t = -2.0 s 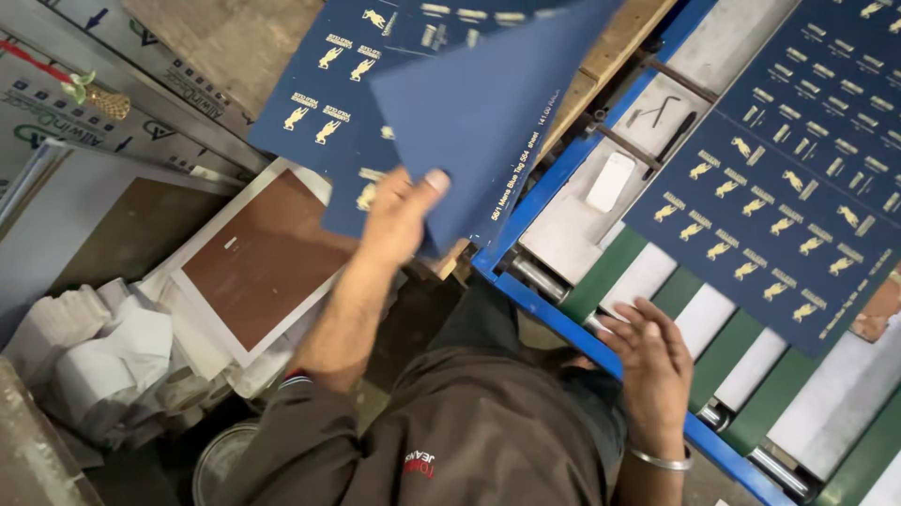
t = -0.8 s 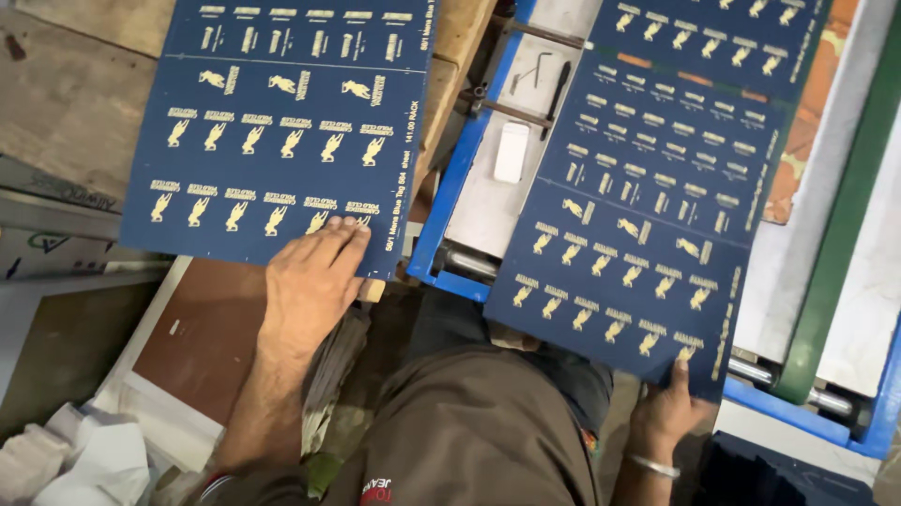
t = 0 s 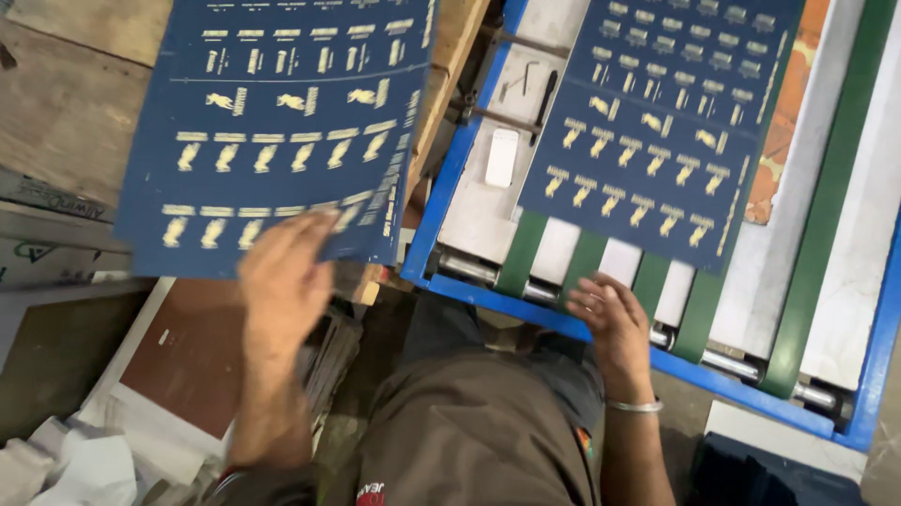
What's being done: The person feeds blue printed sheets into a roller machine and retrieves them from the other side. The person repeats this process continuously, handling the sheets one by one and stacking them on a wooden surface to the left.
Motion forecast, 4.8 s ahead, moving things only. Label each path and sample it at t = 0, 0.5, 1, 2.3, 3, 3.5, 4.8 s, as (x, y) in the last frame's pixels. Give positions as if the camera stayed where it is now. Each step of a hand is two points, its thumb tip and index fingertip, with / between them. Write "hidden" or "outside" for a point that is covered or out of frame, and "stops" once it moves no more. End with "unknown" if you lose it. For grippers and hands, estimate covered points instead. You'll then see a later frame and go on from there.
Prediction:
blue printed sheet: (296, 84) (439, 133) (635, 210) (659, 21) (659, 21) (659, 21) hidden
blue printed sheet: hidden (213, 92) (213, 92) (304, 106) (627, 165) (627, 219) (676, 39)
blue printed sheet: hidden hidden hidden (289, 86) (289, 86) (289, 86) (455, 118)
left hand: (331, 262)/(338, 216) (456, 325)/(442, 260) (357, 273)/(363, 222) (379, 270)/(378, 253) (362, 273)/(359, 224) (355, 279)/(362, 234) (476, 325)/(469, 265)
right hand: (608, 292)/(595, 277) (581, 280)/(584, 262) (700, 358)/(708, 348) (555, 289)/(540, 266) (710, 315)/(720, 306) (691, 369)/(696, 358) (588, 277)/(590, 260)

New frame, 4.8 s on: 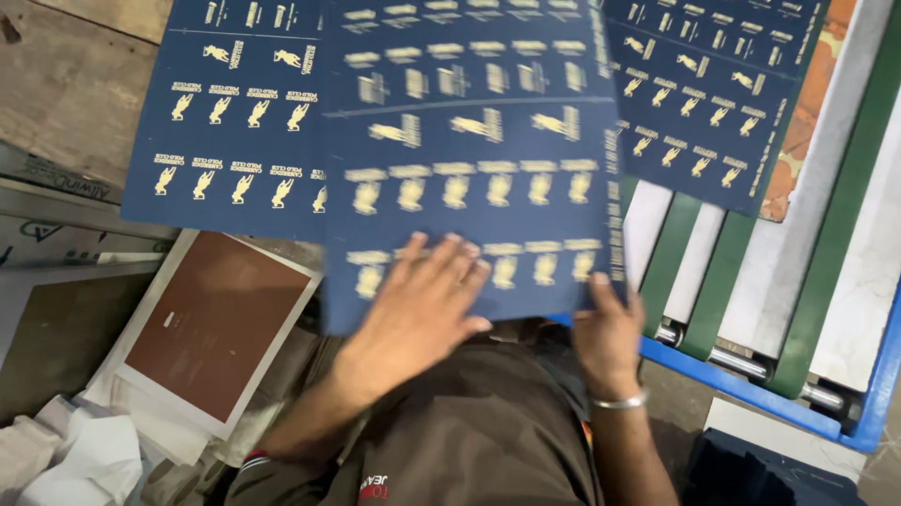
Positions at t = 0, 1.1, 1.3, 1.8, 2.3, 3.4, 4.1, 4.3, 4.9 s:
blue printed sheet: (472, 112) (657, 178) (662, 149) (714, 69) (714, 69) (714, 69) hidden hidden hidden
blue printed sheet: (253, 63) (253, 63) (253, 63) (362, 76) (574, 139) (658, 159) (680, 54) stops
blue printed sheet: hidden hidden hidden (292, 53) (292, 53) (292, 53) (442, 103) (540, 139) (636, 213)
left hand: (483, 324)/(479, 264) (369, 266)/(377, 220) (371, 270)/(378, 219) (408, 261)/(418, 232) (415, 279)/(396, 220) (366, 262)/(373, 219) (495, 329)/(493, 265) (409, 277)/(391, 221) (373, 249)/(374, 211)
right hand: (598, 278)/(600, 261) (708, 323)/(716, 318) (711, 284)/(716, 279) (584, 287)/(571, 261) (668, 283)/(684, 262) (686, 291)/(688, 282) (554, 273)/(550, 259) (658, 288)/(666, 265) (691, 367)/(703, 358)

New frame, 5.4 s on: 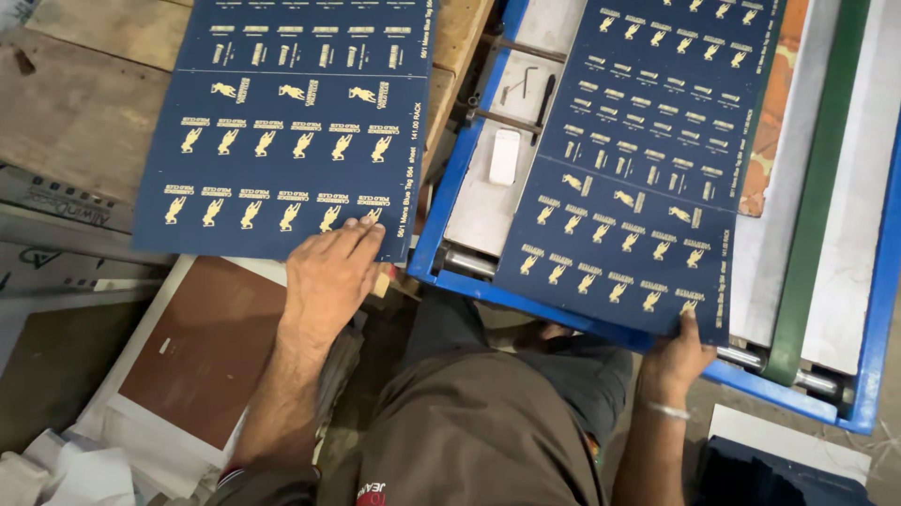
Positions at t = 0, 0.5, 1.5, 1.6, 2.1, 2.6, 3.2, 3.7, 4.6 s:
blue printed sheet: (633, 186) (668, 21) (668, 21) (668, 21) (668, 21) (668, 21) hidden hidden hidden
blue printed sheet: (298, 82) (283, 82) (634, 186) (637, 203) (638, 190) (604, 116) stops
blue printed sheet: hidden hidden (293, 68) (293, 68) (293, 68) (290, 86) (441, 113) (647, 193) (644, 153)
left hand: (375, 263)/(379, 225) (319, 242)/(323, 205) (367, 237)/(360, 200) (365, 233)/(364, 200) (373, 249)/(375, 214) (356, 263)/(361, 225) (470, 317)/(460, 260) (360, 245)/(365, 209) (366, 267)/(372, 226)
right hand: (690, 310)/(701, 297) (610, 302)/(599, 291) (705, 314)/(714, 307) (699, 335)/(712, 325) (683, 325)/(694, 315) (637, 285)/(625, 278) (560, 267)/(563, 242) (705, 326)/(717, 321) (672, 280)/(670, 273)

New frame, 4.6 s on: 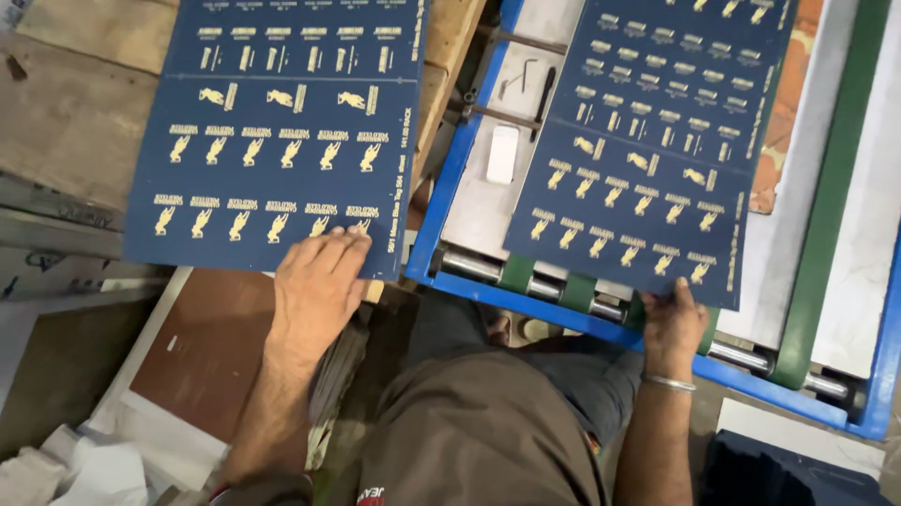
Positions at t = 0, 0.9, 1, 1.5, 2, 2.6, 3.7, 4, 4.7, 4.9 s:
blue printed sheet: (648, 152) (686, 48) (686, 48) (686, 48) (686, 48) hidden hidden hidden hidden hidden
blue printed sheet: (286, 84) (513, 150) (563, 160) (620, 227) (641, 166) (692, 55) (692, 55) (692, 55) hidden hidden
blue printed sheet: hidden (278, 76) (278, 76) (278, 76) (278, 76) (353, 101) (627, 224) (635, 199) (647, 79) (647, 79)
blue printed sheet: hidden hidden hidden hidden hidden (288, 81) (288, 81) (288, 81) (285, 84) (377, 118)
left hand: (361, 277)/(366, 236) (401, 286)/(387, 236) (372, 262)/(358, 217) (357, 256)/(361, 224) (361, 273)/(364, 233) (442, 281)/(445, 256) (357, 260)/(363, 222) (360, 274)/(366, 232) (330, 251)/(339, 210) (474, 309)/(485, 257)
right hand: (680, 280)/(678, 272) (648, 289)/(652, 271) (677, 293)/(686, 278) (683, 381)/(696, 364) (694, 299)/(697, 296) (536, 307)/(520, 273) (678, 369)/(689, 356) (690, 335)/(704, 323) (578, 281)/(564, 265) (514, 304)/(502, 286)

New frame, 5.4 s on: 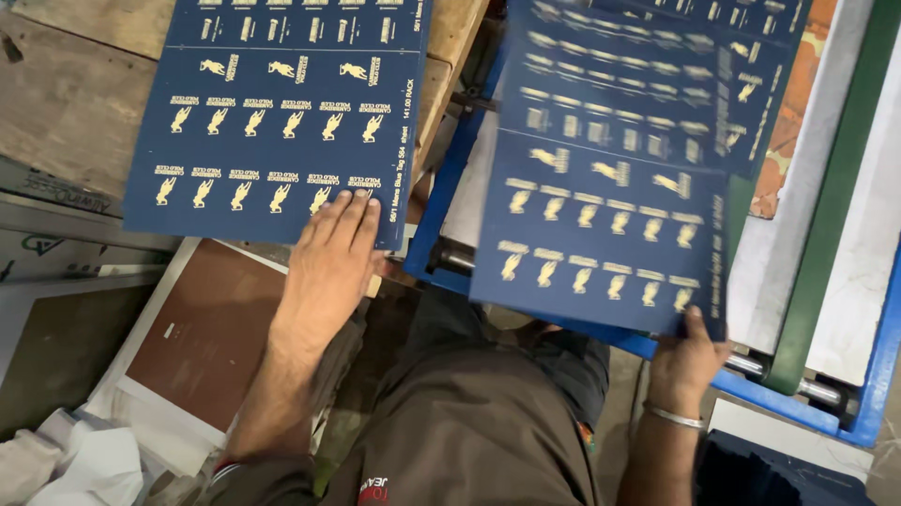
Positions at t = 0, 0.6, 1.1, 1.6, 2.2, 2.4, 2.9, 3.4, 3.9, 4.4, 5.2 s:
blue printed sheet: (612, 162) (636, 217) (693, 32) (693, 32) (693, 32) (693, 32) (693, 32) hidden hidden hidden hidden
blue printed sheet: (289, 59) (289, 59) (289, 59) (411, 134) (653, 182) (648, 218) (645, 189) (660, 99) stops
blue printed sheet: hidden hidden hidden (294, 71) (294, 71) (294, 71) (294, 71) (297, 83) (448, 131) (642, 214) (639, 172)
left hand: (381, 252)/(374, 201) (369, 265)/(378, 227) (356, 272)/(368, 230) (515, 334)/(518, 286) (376, 252)/(379, 208) (378, 266)/(378, 223) (370, 268)/(379, 226) (339, 250)/(347, 212) (488, 337)/(483, 274) (378, 254)/(381, 210) (371, 261)/(379, 218)
right hand: (694, 310)/(711, 299) (683, 365)/(695, 353) (653, 297)/(643, 292) (528, 302)/(514, 272) (723, 335)/(735, 327) (702, 368)/(712, 359) (697, 329)/(706, 318) (614, 297)/(601, 284) (590, 287)/(586, 270) (717, 367)/(727, 353) (724, 308)/(729, 296)

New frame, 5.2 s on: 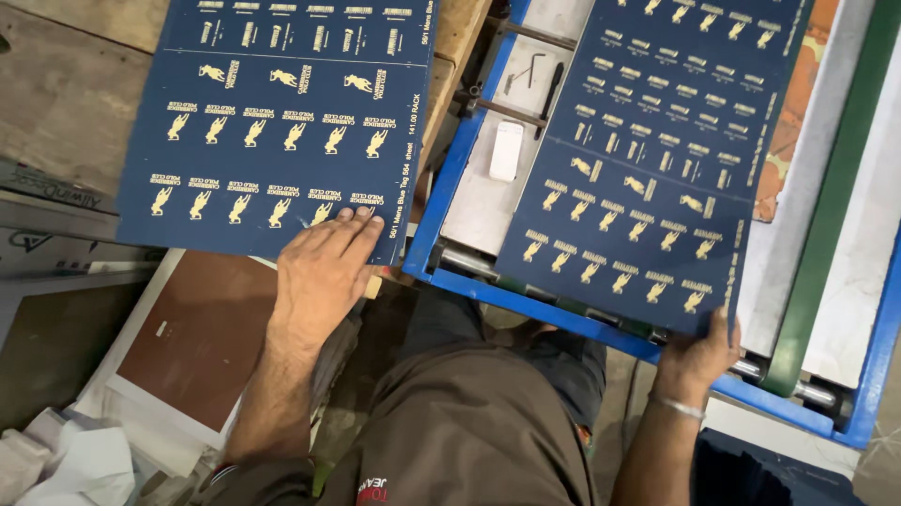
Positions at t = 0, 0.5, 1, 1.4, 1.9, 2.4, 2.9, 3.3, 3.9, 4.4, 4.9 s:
blue printed sheet: (645, 176) (712, 11) (712, 11) (712, 11) (712, 11) (712, 11) hidden hidden hidden hidden hidden
blue printed sheet: (291, 67) (279, 70) (435, 124) (648, 159) (636, 208) (655, 141) (687, 66) (687, 66) (687, 66) (687, 66) hidden
blue printed sheet: hidden hidden (282, 60) (282, 60) (282, 60) (291, 64) (397, 102) (554, 141) (627, 225) (656, 159) (675, 91)
blue printed sheet: hidden hidden hidden hidden hidden hidden (287, 61) (287, 61) (287, 61) (287, 61) (354, 92)
left hand: (368, 261)/(377, 217) (301, 248)/(314, 206) (509, 351)/(514, 287) (375, 254)/(367, 206) (386, 257)/(373, 214) (362, 257)/(363, 217) (486, 299)/(495, 259) (401, 276)/(385, 219) (366, 263)/(370, 217) (373, 268)/(378, 218) (429, 273)/(438, 239)
right hand: (723, 309)/(727, 296) (706, 311)/(717, 303) (552, 282)/(547, 265) (703, 313)/(723, 302) (680, 356)/(698, 345) (682, 284)/(673, 280) (520, 300)/(508, 270) (669, 291)/(679, 275) (682, 377)/(692, 363) (705, 290)/(707, 286) (561, 294)/(547, 265)

